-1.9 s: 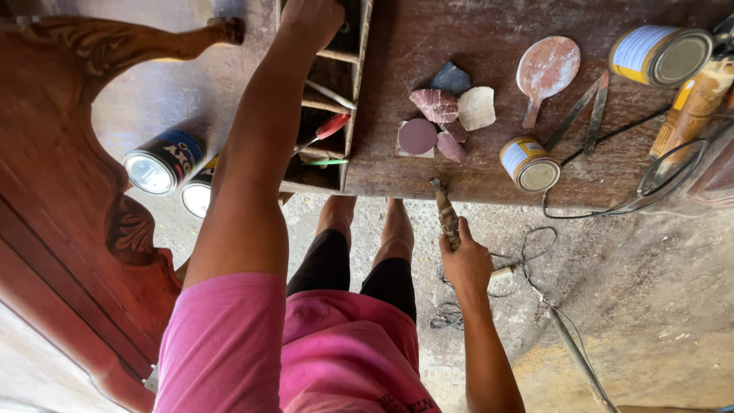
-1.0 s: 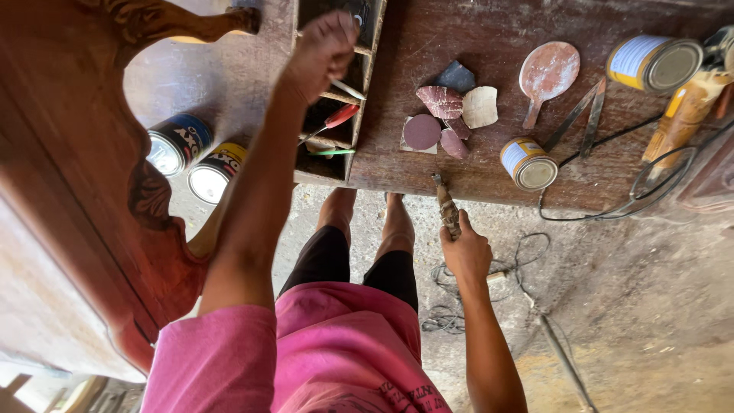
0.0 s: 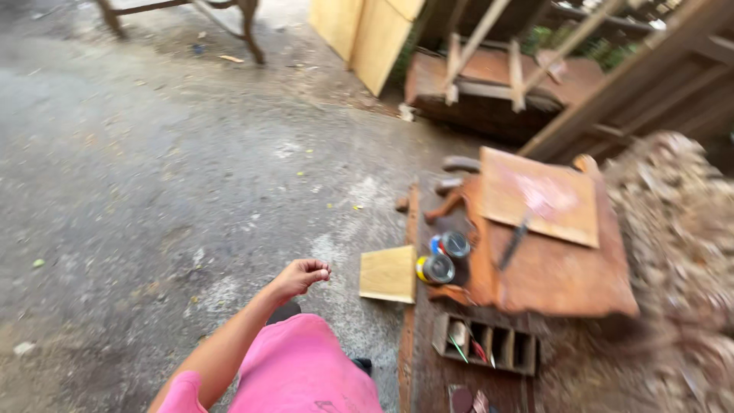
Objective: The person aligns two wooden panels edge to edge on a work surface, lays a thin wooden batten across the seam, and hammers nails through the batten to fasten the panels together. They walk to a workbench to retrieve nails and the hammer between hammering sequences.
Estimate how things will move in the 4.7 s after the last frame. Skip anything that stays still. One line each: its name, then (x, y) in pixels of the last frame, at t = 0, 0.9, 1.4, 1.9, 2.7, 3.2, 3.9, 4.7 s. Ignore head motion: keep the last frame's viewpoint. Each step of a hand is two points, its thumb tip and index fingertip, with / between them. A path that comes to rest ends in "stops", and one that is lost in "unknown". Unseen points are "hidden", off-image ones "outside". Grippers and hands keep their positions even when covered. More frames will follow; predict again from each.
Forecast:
claw hammer with worn wooden handle: (387, 341) (318, 183) (286, 102) (243, 21) outside outside outside outside
small metal nails: (328, 272) (151, 208) (144, 135) outside outside outside hidden hidden
left hand: (326, 275)/(327, 276) (146, 204)/(149, 205) (136, 130)/(142, 133) outside outside outside stops
right hand: (407, 369)/(406, 379) (312, 196)/(320, 203) (281, 111)/(289, 117) (241, 33)/(245, 44) outside outside outside outside

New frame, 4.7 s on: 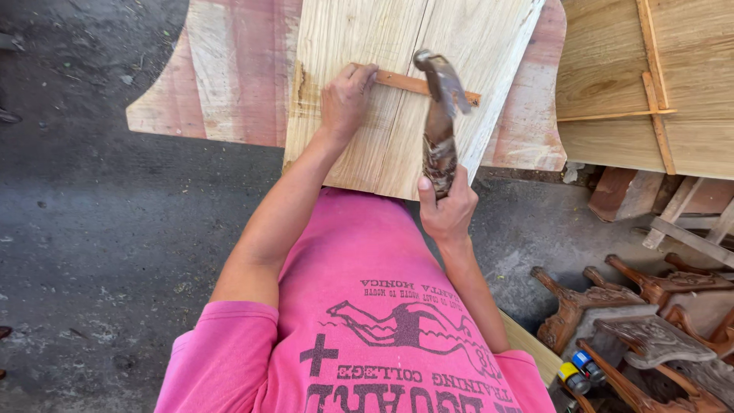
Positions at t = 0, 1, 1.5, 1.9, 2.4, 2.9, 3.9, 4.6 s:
claw hammer with worn wooden handle: (439, 124) (441, 112) (468, 103) (451, 104) (406, 121) (451, 112) (431, 125) (457, 140)
left hand: (376, 74)/(375, 67) (376, 74)/(377, 67) (375, 73)/(376, 67) (374, 71)/(374, 64) (374, 73)/(375, 65) (374, 69)/(375, 62) (348, 90)/(350, 69) (362, 98)/(363, 91)
right hand: (420, 174)/(439, 161) (427, 154)/(442, 153) (438, 157)/(450, 153) (424, 156)/(440, 153) (408, 157)/(426, 152) (438, 155)/(440, 158) (421, 169)/(427, 174) (444, 181)/(444, 188)

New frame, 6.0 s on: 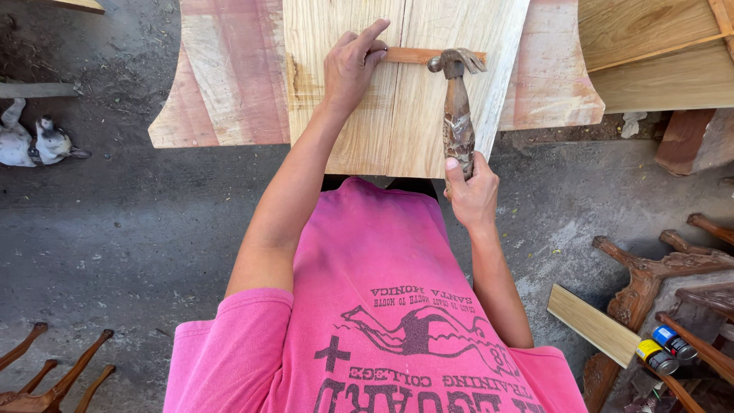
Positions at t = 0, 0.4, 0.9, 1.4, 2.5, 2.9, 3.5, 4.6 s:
claw hammer with worn wooden handle: (458, 112) (436, 100) (421, 95) (420, 100) (423, 113) (457, 110) (437, 97) (428, 106)
left hand: (387, 48)/(388, 12) (393, 52)/(395, 13) (389, 52)/(388, 11) (365, 62)/(365, 57) (365, 59)/(371, 56) stops
right hand: (447, 157)/(454, 164) (427, 150)/(442, 143) (417, 142)/(435, 133) (419, 146)/(437, 135) (456, 135)/(466, 104) (443, 155)/(463, 129) (429, 143)/(449, 128) (421, 142)/(443, 121)

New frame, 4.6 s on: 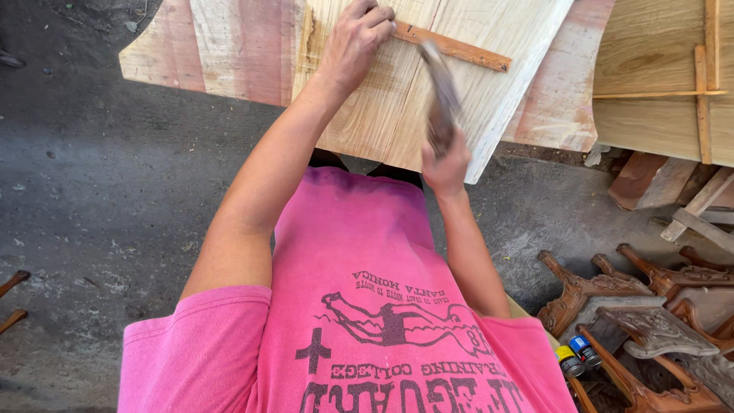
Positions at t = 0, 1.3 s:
claw hammer with worn wooden handle: (440, 98) (440, 79)

